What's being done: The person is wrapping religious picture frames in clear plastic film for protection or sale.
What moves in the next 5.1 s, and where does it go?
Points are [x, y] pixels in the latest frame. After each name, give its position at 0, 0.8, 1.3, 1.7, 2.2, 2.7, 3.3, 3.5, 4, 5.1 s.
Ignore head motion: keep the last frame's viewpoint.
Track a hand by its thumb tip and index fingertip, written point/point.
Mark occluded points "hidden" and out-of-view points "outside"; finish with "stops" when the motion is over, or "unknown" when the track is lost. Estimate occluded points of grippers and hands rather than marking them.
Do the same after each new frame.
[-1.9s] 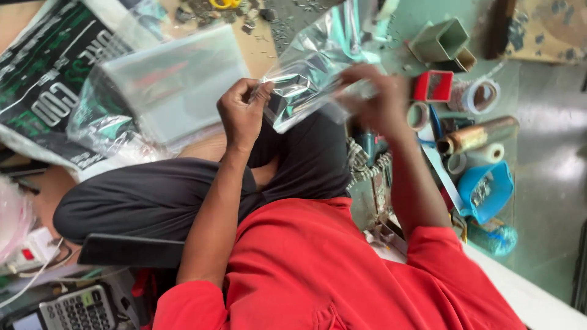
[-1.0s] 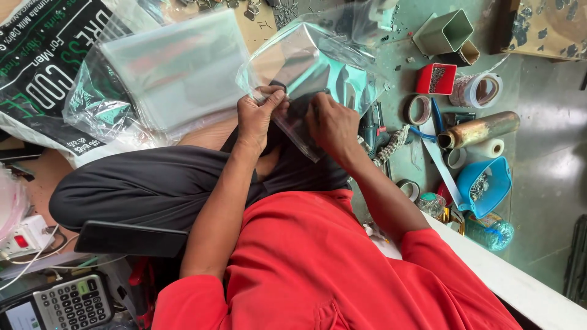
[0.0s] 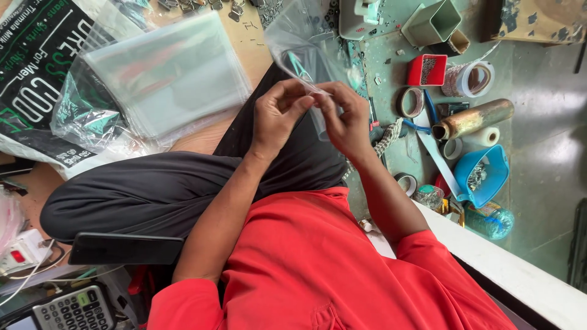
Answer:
clear plastic sleeve: [307, 60] [346, 74] [374, 111] [403, 96] [373, 34] [394, 69] [370, 97] [362, 87] [355, 85] [349, 84]
left hand: [306, 97]/[308, 83] [362, 94]/[358, 89] [367, 71]/[360, 45] [365, 61]/[352, 51] [345, 73]/[344, 51] [299, 93]/[289, 76] [303, 92]/[296, 93] [293, 89]/[291, 94] [298, 80]/[293, 79] [303, 89]/[303, 79]
right hand: [319, 94]/[315, 92] [373, 94]/[369, 96] [394, 97]/[397, 117] [441, 98]/[445, 93] [406, 95]/[406, 82] [305, 117]/[305, 105] [306, 106]/[314, 96] [309, 102]/[322, 91] [305, 100]/[313, 89] [301, 91]/[312, 80]

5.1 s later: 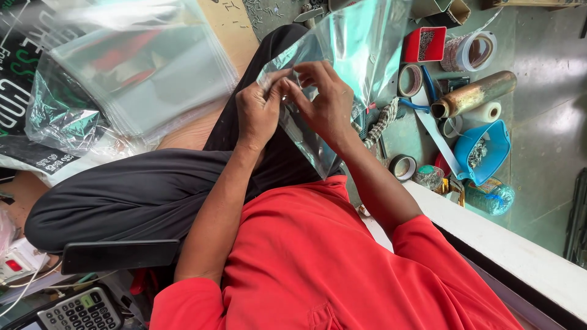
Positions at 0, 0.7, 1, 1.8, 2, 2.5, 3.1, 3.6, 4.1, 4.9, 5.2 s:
clear plastic sleeve: [338, 73] [341, 70] [342, 66] [322, 60] [326, 57] [333, 58] [338, 72] [175, 76] outside hidden hidden
clear plastic sleeve: hidden hidden hidden hidden hidden hidden hidden hidden [157, 73] [311, 22] [321, 22]
left hand: [288, 80]/[288, 69] [282, 80]/[281, 76] [278, 76]/[272, 75] [319, 101]/[295, 74] [309, 90]/[290, 68] [296, 81]/[292, 78] [308, 106]/[302, 86] [4, 26]/[5, 26] outside [239, 93]/[193, 14] [248, 77]/[249, 69]
right hand: [286, 83]/[298, 71] [292, 79]/[296, 76] [269, 122]/[286, 79] [330, 87]/[304, 68] [320, 89]/[302, 67] [317, 91]/[308, 72] [333, 44]/[337, 55] [229, 78]/[224, 27] [178, 43]/[176, 37] outside unknown

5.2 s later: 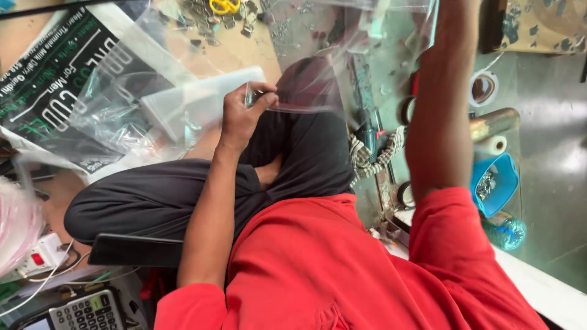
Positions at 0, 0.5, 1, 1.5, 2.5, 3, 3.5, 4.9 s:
clear plastic sleeve: [344, 50] [319, 81] [313, 86] [304, 92] [311, 96] [310, 98] [342, 91] [371, 55]
left hand: [275, 95]/[276, 88] [263, 98]/[265, 99] [264, 99]/[263, 96] [240, 95]/[255, 105] [291, 114]/[284, 108] [279, 111]/[279, 110] [311, 100]/[290, 63] [326, 75]/[326, 58]

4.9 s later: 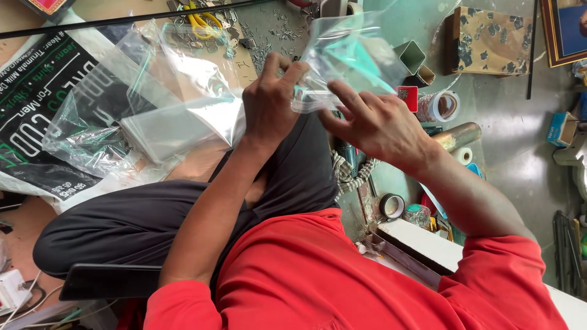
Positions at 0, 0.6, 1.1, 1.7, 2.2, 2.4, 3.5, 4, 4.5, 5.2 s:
clear plastic sleeve: [347, 60] [296, 73] [270, 70] [143, 40] [102, 43] [65, 44] [263, 3] [280, 23] [278, 32] [271, 42]
framed Hanuman picture: hidden hidden outside outside outside outside [293, 127] [293, 127] [293, 127] [284, 125]
left hand: [307, 81]/[306, 65] [272, 69]/[271, 51] [214, 87]/[214, 54] [8, 22]/[7, 13] outside outside [243, 7]/outside [246, 52]/[245, 45] [230, 63]/[226, 52] [224, 73]/[216, 73]
right hand: [340, 119]/[330, 113] [345, 86]/[335, 81] [368, 67]/[370, 51] outside outside outside [327, 1]/[329, 5] [335, 49]/[336, 38] [321, 83]/[321, 77] [318, 82]/[318, 77]

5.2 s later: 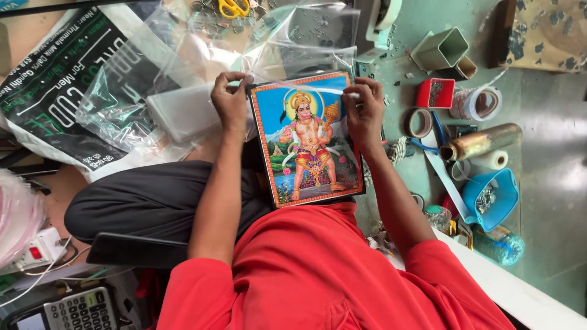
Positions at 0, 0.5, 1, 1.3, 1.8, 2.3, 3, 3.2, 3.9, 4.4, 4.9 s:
clear plastic sleeve: [303, 50] [296, 51] [300, 59] [297, 61] [311, 70] [294, 94] [293, 103] [285, 39] outside [278, 11] [286, 25]
framed Hanuman picture: [307, 139] [304, 142] [312, 142] [306, 136] [316, 133] [306, 142] [297, 118] [290, 49] outside [281, 8] [288, 13]
left hand: [252, 78]/[245, 78] [245, 78]/[234, 66] [254, 108]/[252, 85] [248, 100]/[247, 92] [253, 100]/[252, 103] [249, 144]/[248, 146] [264, 148]/[264, 137] [255, 96]/[254, 83] [276, 87]/[274, 82] [286, 97]/[276, 88] [301, 125]/[293, 121]
right hand: [347, 96]/[347, 90] [275, 102]/[278, 81] [273, 132]/[261, 120] [305, 122]/[299, 109] [370, 85]/[367, 94] [361, 130]/[361, 137] [367, 141]/[363, 137] [361, 117]/[358, 99] [319, 96]/[315, 86] stops

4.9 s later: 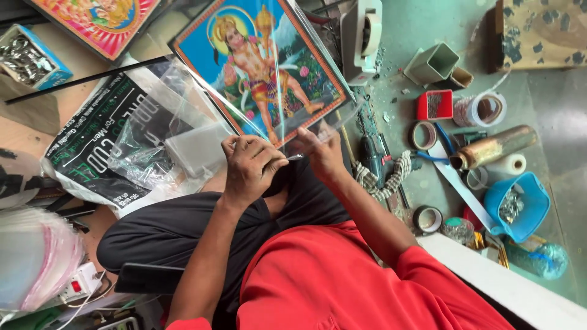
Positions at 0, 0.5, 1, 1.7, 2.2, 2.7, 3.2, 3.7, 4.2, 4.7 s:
clear plastic sleeve: [264, 73] [266, 70] [251, 85] [246, 86] [265, 85] [278, 86] [270, 90] [243, 102] [174, 220] [186, 185]
framed Hanuman picture: [260, 66] [267, 66] [251, 82] [251, 85] [271, 81] [275, 68] [264, 77] [244, 88] [177, 209] [181, 188]
left hand: [287, 159]/[279, 156] [237, 140]/[239, 144] [219, 143]/[223, 144] [275, 141]/[247, 129] [240, 145]/[226, 148] [238, 169]/[235, 167] [240, 159]/[243, 169] [223, 134]/[214, 147] [178, 176]/[166, 174] [168, 223]/[145, 200]
right hand: [302, 130]/[300, 120] [313, 132]/[314, 123] [313, 131]/[313, 125] [304, 138]/[296, 130] [304, 142]/[298, 134] [309, 141]/[298, 135] [302, 141]/[302, 130] [295, 142]/[283, 144] [271, 192]/[254, 144] [190, 197]/[184, 181]

